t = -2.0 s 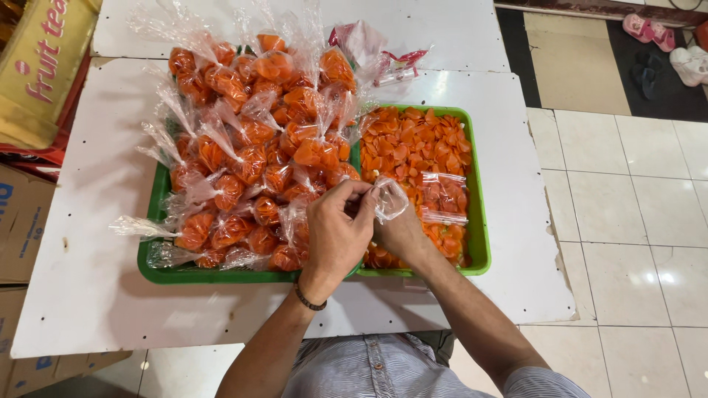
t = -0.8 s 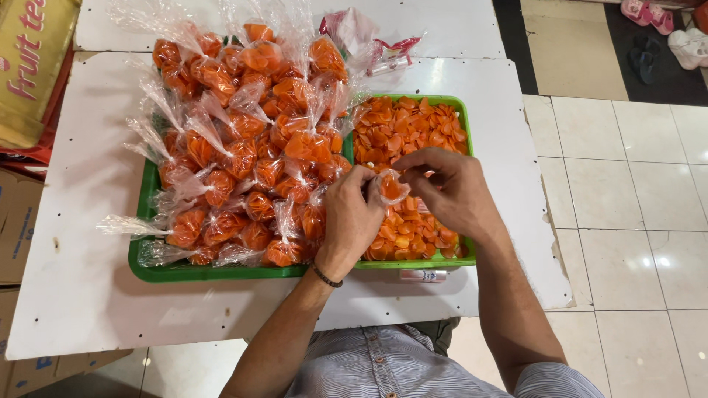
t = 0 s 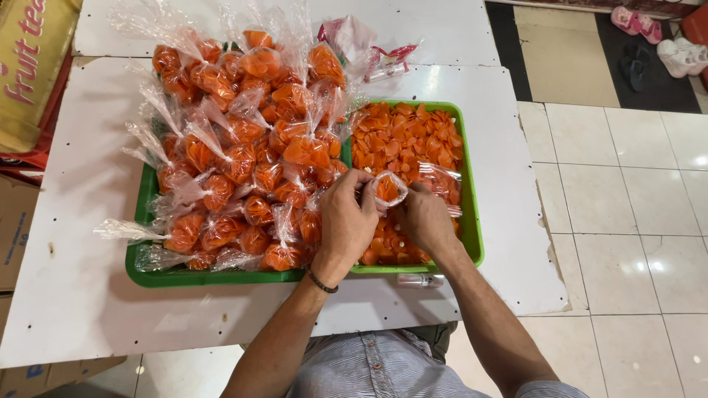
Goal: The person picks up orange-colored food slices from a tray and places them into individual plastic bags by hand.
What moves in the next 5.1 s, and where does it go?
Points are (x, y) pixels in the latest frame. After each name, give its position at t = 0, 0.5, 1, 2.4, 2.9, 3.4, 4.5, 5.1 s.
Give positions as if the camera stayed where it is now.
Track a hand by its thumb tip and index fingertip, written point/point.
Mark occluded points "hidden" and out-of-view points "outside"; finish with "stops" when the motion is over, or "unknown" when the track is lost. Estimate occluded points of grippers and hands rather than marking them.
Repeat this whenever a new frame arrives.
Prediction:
left hand: (372, 181)/(375, 185) (371, 181)/(374, 186) (370, 184)/(374, 184) (376, 183)/(375, 185) (372, 179)/(372, 179) (373, 181)/(373, 185) (391, 194)/(388, 186) (389, 199)/(382, 196)
right hand: (397, 211)/(401, 204) (378, 227)/(392, 216) (408, 194)/(406, 178) (394, 189)/(402, 167) (387, 197)/(387, 182) (409, 183)/(412, 167) (398, 187)/(408, 186) (402, 196)/(407, 178)

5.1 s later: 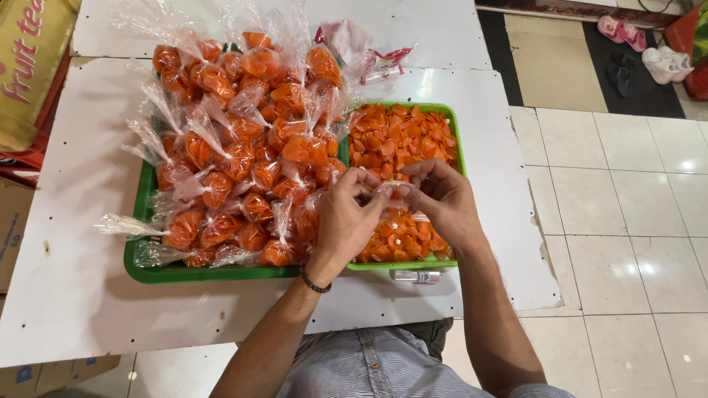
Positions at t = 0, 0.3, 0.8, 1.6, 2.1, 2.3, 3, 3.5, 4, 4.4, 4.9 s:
clear plastic bag of orange slices: (393, 196) (389, 199) (383, 196) (384, 197) (385, 198) (400, 195) (388, 240) (404, 279) (401, 267) (403, 245) (397, 221)
left hand: (385, 195)/(378, 192) (385, 185)/(381, 192) (373, 181)/(377, 186) (372, 181)/(378, 180) (381, 184)/(385, 182) (378, 188)/(388, 173) (409, 249)/(402, 232) (404, 278)/(402, 290) (397, 277)/(402, 289) (399, 255)/(405, 259) (398, 206)/(406, 231)
right hand: (397, 192)/(402, 175) (406, 163)/(394, 171) (388, 195)/(383, 187) (408, 193)/(391, 179) (390, 194)/(391, 185) (410, 176)/(408, 170) (390, 254)/(390, 242) (431, 234)/(426, 222) (399, 241)/(409, 208) (430, 174)/(428, 198) (413, 172)/(412, 181)

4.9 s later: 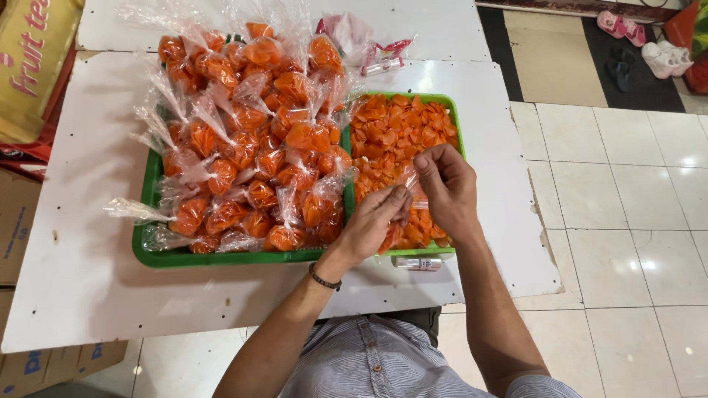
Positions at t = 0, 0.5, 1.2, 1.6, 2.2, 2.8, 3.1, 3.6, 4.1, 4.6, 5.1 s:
clear plastic bag of orange slices: (403, 205) (403, 175) (406, 176) (400, 171) (407, 173) (395, 181) (398, 182) (411, 160) (381, 172) stops
left hand: (403, 188)/(411, 214) (399, 169)/(410, 187) (400, 153)/(411, 163) (391, 155)/(401, 167) (401, 154)/(407, 169) (411, 180)/(408, 182) (409, 187)/(407, 185) (395, 144)/(393, 143) (407, 160)/(405, 159) (402, 175)/(407, 173) (398, 168)/(401, 164)
right hand: (419, 156)/(418, 165) (446, 120)/(441, 132) (406, 176)/(397, 181) (417, 176)/(414, 160) (425, 165)/(394, 174) (426, 181)/(432, 188) (449, 182)/(450, 194) (396, 177)/(403, 186) (409, 171)/(409, 174) (406, 172)/(403, 161) (412, 174)/(413, 175)

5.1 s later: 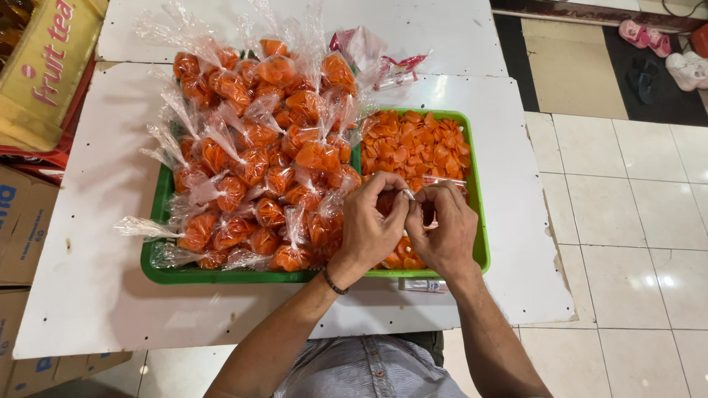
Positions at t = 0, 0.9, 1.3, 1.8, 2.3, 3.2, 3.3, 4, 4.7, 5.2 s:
clear plastic bag of orange slices: (389, 202) (387, 199) (384, 203) (356, 224) (240, 239) (243, 253) stops
clear plastic bag: (446, 186) (446, 186) (446, 186) (446, 186) (431, 205) (416, 216) (422, 218) (419, 214) (420, 175) (418, 192)
left hand: (403, 195)/(406, 191) (414, 195)/(415, 194) (405, 197)/(404, 195) (367, 226)/(368, 221) (247, 236)/(244, 235) (414, 226)/(416, 183) (421, 218)/(423, 196) (406, 208)/(405, 205) (420, 198)/(404, 178) (407, 190)/(408, 189)
right hand: (417, 200)/(418, 201) (422, 170)/(419, 176) (425, 153)/(424, 161) (410, 163)/(403, 170) (414, 229)/(422, 216) (432, 206)/(422, 211) (431, 200)/(424, 204) (441, 195)/(444, 198) (465, 172)/(467, 179) (440, 201)/(437, 192)

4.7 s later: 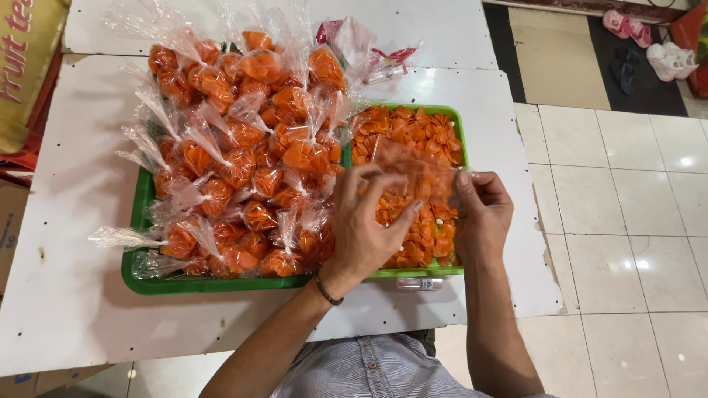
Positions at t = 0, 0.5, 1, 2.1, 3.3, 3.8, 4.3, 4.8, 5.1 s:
clear plastic bag: (416, 175) (415, 193) (401, 182) (396, 199) (391, 190) (400, 196) (410, 215) stops
left hand: (418, 201)/(401, 181) (404, 192)/(405, 191) (407, 210)/(406, 192) (388, 197)/(394, 189) (378, 186)/(380, 181) (386, 191)/(388, 189) (402, 209)/(402, 207) (397, 206)/(398, 205) (395, 206)/(395, 204)
right hand: (462, 172)/(464, 179) (437, 202)/(434, 193) (425, 198)/(434, 184) (411, 210)/(406, 216) (410, 191)/(415, 182) (394, 243)/(399, 214) (398, 236)/(409, 223) (402, 243)/(410, 223) (400, 248)/(415, 227)

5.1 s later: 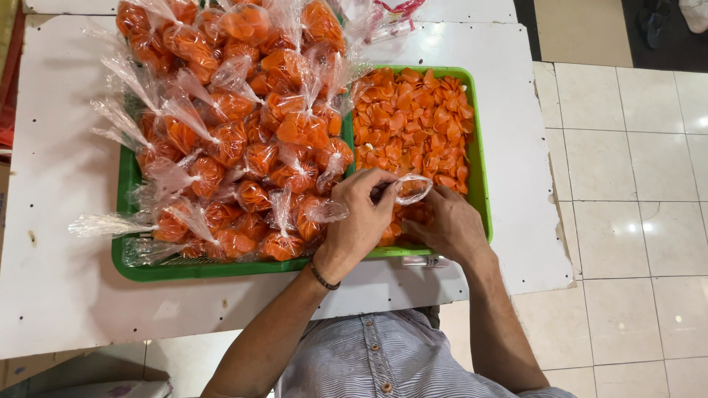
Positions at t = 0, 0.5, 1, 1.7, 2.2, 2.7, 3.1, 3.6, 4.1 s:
right hand: (402, 226)/(419, 203) (424, 203)/(426, 188) (415, 185)/(407, 173) (435, 171)/(434, 157) (393, 212)/(402, 202) (436, 178)/(443, 162) (416, 200)/(411, 185) (415, 173)/(414, 162) (390, 216)/(400, 201)

